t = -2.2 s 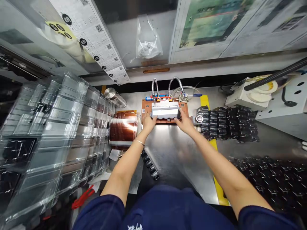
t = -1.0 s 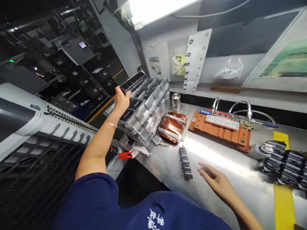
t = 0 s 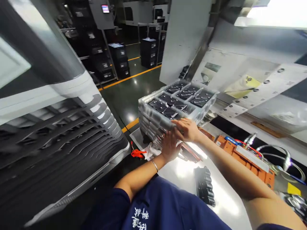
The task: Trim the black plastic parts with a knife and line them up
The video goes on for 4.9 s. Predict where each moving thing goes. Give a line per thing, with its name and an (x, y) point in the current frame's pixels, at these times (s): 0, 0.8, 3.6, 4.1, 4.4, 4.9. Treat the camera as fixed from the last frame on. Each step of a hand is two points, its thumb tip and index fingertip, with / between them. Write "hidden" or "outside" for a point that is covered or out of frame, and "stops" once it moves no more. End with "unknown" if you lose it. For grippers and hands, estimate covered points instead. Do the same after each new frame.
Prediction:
clear tray filled with black parts: (177, 100) (180, 92) hidden hidden hidden hidden
right hand: (174, 130)/(170, 123) (190, 96)/(182, 95) unknown

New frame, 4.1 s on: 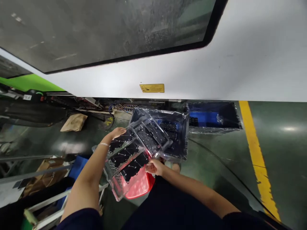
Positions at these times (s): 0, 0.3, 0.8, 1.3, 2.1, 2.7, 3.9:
clear tray filled with black parts: (134, 152) (145, 134) (149, 130) (152, 127) hidden hidden hidden
left hand: (126, 128)/(125, 129) (159, 120)/(158, 118) (153, 146)/(157, 138) (169, 142)/(169, 139) outside unknown

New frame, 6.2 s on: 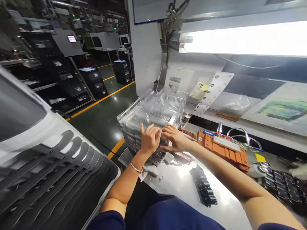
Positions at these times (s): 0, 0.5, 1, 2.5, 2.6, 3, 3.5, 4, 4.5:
empty clear plastic tray: (154, 112) (148, 115) stops
amber film strip: hidden hidden hidden (205, 144) (207, 145) (213, 151) (261, 177) (264, 185) (266, 175)
blue-handled valve lever: hidden (259, 151) (259, 151) (259, 151) (259, 151) (259, 151) (259, 151) (259, 151) (266, 159)
left hand: (159, 132)/(160, 130) (189, 174)/(192, 169) (181, 153)/(180, 154) (205, 156)/(208, 158) (208, 156)/(211, 159) (209, 158)/(209, 162) (179, 144)/(178, 145) (247, 160)/(247, 160) (272, 162)/(275, 166)
right hand: (164, 145)/(162, 133) (184, 155)/(185, 149) (187, 156)/(186, 151) (207, 154)/(202, 154) (210, 154)/(205, 155) (223, 159)/(223, 163) (276, 187)/(275, 188) (270, 191)/(261, 191) (270, 183)/(264, 184)

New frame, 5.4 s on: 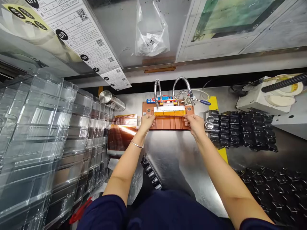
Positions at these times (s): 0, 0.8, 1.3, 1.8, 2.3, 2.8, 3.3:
black plastic part: (151, 173) (151, 173) (151, 173) (154, 167) (169, 121) (170, 114) (169, 120)
left hand: (154, 117)/(154, 118) (154, 116)/(153, 117) (154, 115)/(153, 117) (146, 130)/(147, 130) (165, 131)/(167, 127) (164, 121)/(168, 116) (158, 125)/(151, 118)
right hand: (183, 115)/(187, 118) (183, 115)/(187, 117) (183, 114)/(187, 118) (155, 175)/(154, 167) (171, 129)/(167, 124) (208, 101)/(207, 102) (180, 127)/(182, 115)

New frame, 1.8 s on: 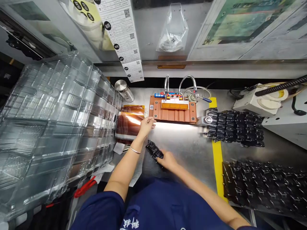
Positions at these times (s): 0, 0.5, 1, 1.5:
black plastic part: (156, 154) (174, 113) (174, 109) (174, 113)
left hand: (153, 119)/(154, 119) (170, 121)/(172, 118) (169, 113)/(172, 110) (163, 116)/(158, 110)
right hand: (157, 159)/(157, 154) (175, 121)/(172, 116) (209, 99)/(208, 100) (184, 119)/(186, 109)

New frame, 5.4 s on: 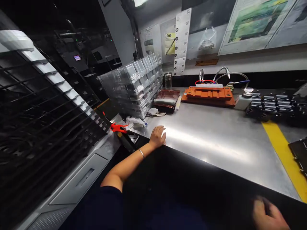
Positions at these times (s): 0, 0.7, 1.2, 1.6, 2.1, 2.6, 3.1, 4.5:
slim metal trimming knife: hidden (181, 129) (182, 130) outside (227, 170) (220, 159) (226, 158) (226, 166)
black plastic part: hidden hidden hidden outside (210, 148) (192, 164) (191, 165) (189, 161)
left hand: (164, 133)/(165, 129) (187, 144)/(187, 136) (174, 134)/(176, 132) (177, 137)/(178, 137) (197, 155)/(192, 147) (185, 163)/(183, 155) (185, 164)/(182, 155) (182, 162)/(180, 153)

